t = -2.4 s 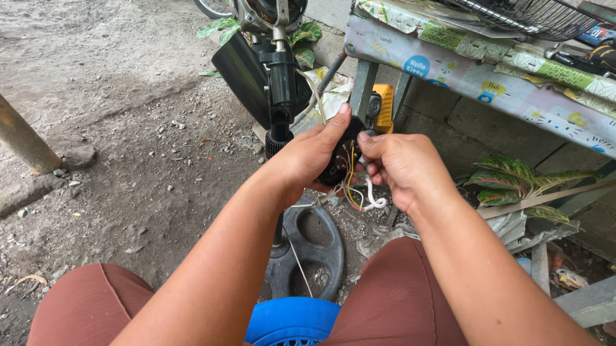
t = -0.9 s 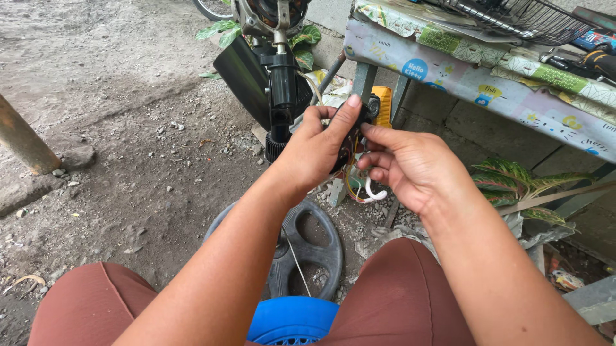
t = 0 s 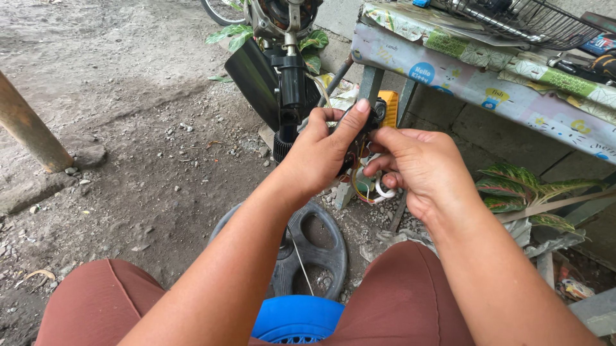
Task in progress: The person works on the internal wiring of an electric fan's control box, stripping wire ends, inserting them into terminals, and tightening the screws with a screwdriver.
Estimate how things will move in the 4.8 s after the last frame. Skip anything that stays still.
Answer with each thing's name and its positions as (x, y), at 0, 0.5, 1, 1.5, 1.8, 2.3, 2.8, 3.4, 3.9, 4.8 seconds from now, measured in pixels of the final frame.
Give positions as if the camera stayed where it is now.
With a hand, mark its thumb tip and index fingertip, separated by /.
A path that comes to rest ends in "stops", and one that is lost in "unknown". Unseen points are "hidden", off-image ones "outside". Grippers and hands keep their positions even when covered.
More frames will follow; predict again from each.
black fan control box with wires: (356, 139) (362, 133) (364, 135) (367, 133) (365, 132) (360, 129) (360, 129) (360, 133) stops
left hand: (361, 106)/(344, 122) (385, 122)/(343, 120) (389, 127)/(342, 118) (391, 126)/(346, 116) (389, 126)/(352, 131) (381, 114)/(351, 128) (363, 103)/(355, 130) (367, 114)/(358, 137) (357, 100)/(357, 108) (365, 102)/(344, 107)
right hand: (379, 131)/(372, 142) (384, 125)/(372, 150) (390, 129)/(377, 147) (393, 121)/(382, 136) (395, 122)/(383, 141) (384, 127)/(377, 144) (377, 135)/(378, 128) (383, 136)/(374, 143) (380, 132)/(373, 137) (382, 126)/(380, 142)

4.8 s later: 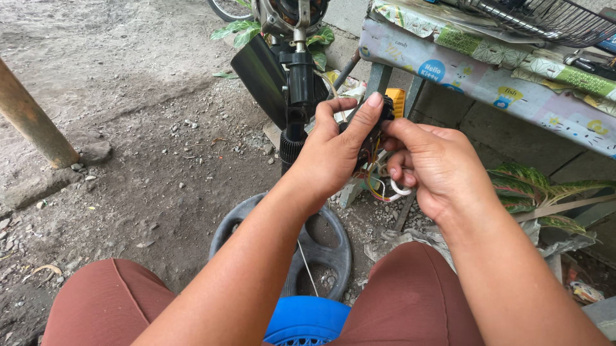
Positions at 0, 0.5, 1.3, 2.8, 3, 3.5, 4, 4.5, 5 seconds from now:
left hand: (375, 99)/(352, 103) (350, 92)/(350, 110) (353, 92)/(376, 126) (369, 100)/(359, 122) (371, 103)/(356, 122) (387, 108)/(355, 118) (384, 103)/(361, 120) (384, 103)/(365, 124) (386, 105)/(363, 125)
right hand: (390, 124)/(388, 140) (387, 132)/(388, 127) (381, 134)/(382, 125) (390, 133)/(384, 139) (391, 135)/(384, 139) (397, 133)/(390, 144) (399, 130)/(396, 144) (398, 126)/(390, 146) (400, 127)/(400, 133)

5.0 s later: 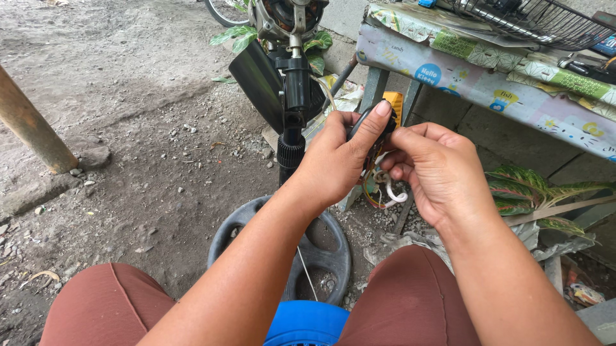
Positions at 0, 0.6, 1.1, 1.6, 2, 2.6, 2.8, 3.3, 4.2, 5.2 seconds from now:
black fan control box with wires: (372, 133) (371, 138) (356, 141) (356, 145) (358, 143) (359, 140) (359, 140) (362, 137) (354, 138) (351, 150)
left hand: (383, 110)/(362, 129) (373, 102)/(363, 130) (341, 98)/(368, 130) (341, 106)/(364, 134) (347, 109)/(357, 131) (362, 118)/(362, 132) (357, 113)/(359, 135) (356, 106)/(364, 129) (365, 129)/(372, 139) (353, 133)/(369, 143)
right hand: (398, 131)/(398, 137) (390, 145)/(394, 132) (410, 130)/(404, 136) (385, 132)/(388, 147) (355, 154)/(363, 153) (367, 149)/(367, 148) (360, 149)/(369, 146) (356, 147)/(373, 142) (356, 155)/(368, 143) (390, 133)/(380, 124)

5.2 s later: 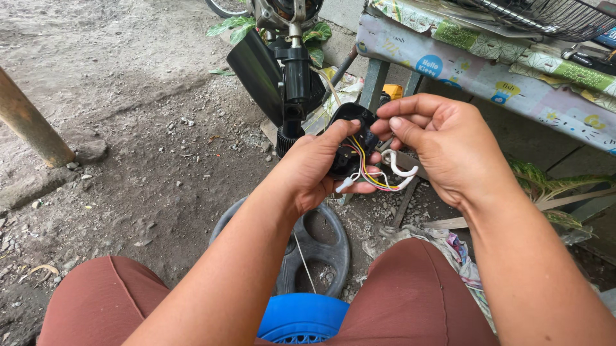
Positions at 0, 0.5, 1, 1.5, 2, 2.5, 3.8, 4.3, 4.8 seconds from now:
black fan control box with wires: (352, 140) (352, 142) (356, 145) (357, 145) (359, 137) (360, 129) (366, 121) (369, 122) (358, 126)
left hand: (354, 123)/(370, 134) (351, 124)/(368, 137) (360, 125)/(374, 138) (367, 127)/(380, 144) (376, 129)/(372, 140) (383, 131)/(363, 126) (393, 121)/(359, 110) (394, 123)/(361, 125) (385, 123)/(359, 118)
right hand: (392, 123)/(381, 114) (398, 119)/(392, 118) (379, 128)/(377, 117) (379, 128)/(376, 125) (382, 131)/(383, 124) (385, 132)/(381, 132) (387, 135)/(382, 131) (392, 143)/(382, 134) (384, 135)/(378, 130)

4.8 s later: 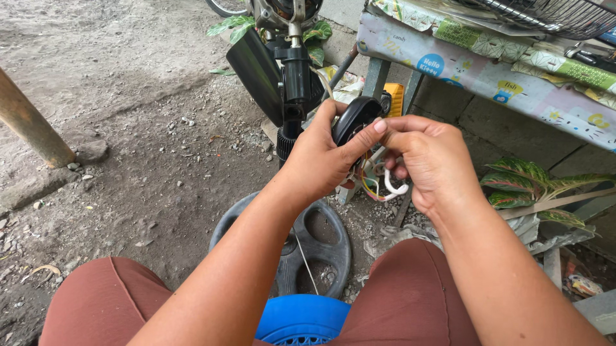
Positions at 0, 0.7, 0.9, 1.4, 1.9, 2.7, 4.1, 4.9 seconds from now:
black fan control box with wires: (357, 126) (347, 126) (347, 126) (352, 124) (354, 131) (348, 130) (350, 141) (353, 144)
left hand: (384, 123)/(358, 118) (372, 128)/(350, 122) (372, 128)/(348, 123) (384, 131)/(354, 116) (380, 135)/(353, 131) (367, 130)/(351, 127) (361, 131)/(360, 132) (360, 135)/(364, 141)

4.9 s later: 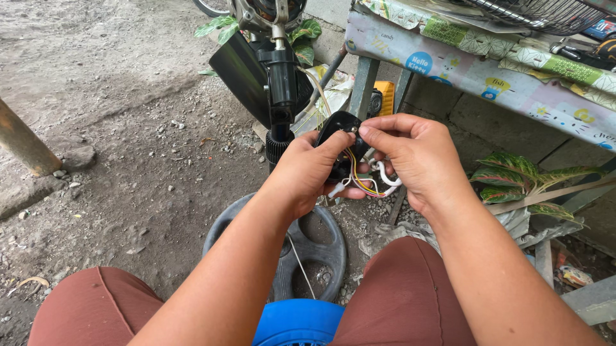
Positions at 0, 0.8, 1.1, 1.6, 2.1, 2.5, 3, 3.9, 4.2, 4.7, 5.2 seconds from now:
black fan control box with wires: (343, 142) (332, 141) (333, 138) (333, 127) (344, 120) (333, 127) (314, 133) (304, 140) (302, 139) (298, 138) (294, 138)
black and orange screwdriver: (606, 51) (606, 51) (541, 47) (556, 48) outside hidden (459, 40) (433, 74) (428, 75) (424, 78) (417, 82)
left hand: (350, 133)/(354, 139) (339, 130)/(336, 137) (343, 127)/(338, 138) (342, 116)/(341, 129) (354, 110)/(355, 121) (348, 114)/(336, 122) (328, 124)/(317, 132) (318, 130)/(308, 137) (316, 129)/(301, 135) (313, 131)/(298, 135) (308, 129)/(294, 133)
right hand: (364, 132)/(364, 128) (528, 66)/(577, 61) (517, 80)/(542, 98) (530, 89)/(552, 107) outside (600, 10)/(568, 33) (546, 40)/(522, 61) (531, 39)/(507, 60) (523, 38)/(506, 57) (500, 41)/(498, 48) (468, 73)/(480, 42)

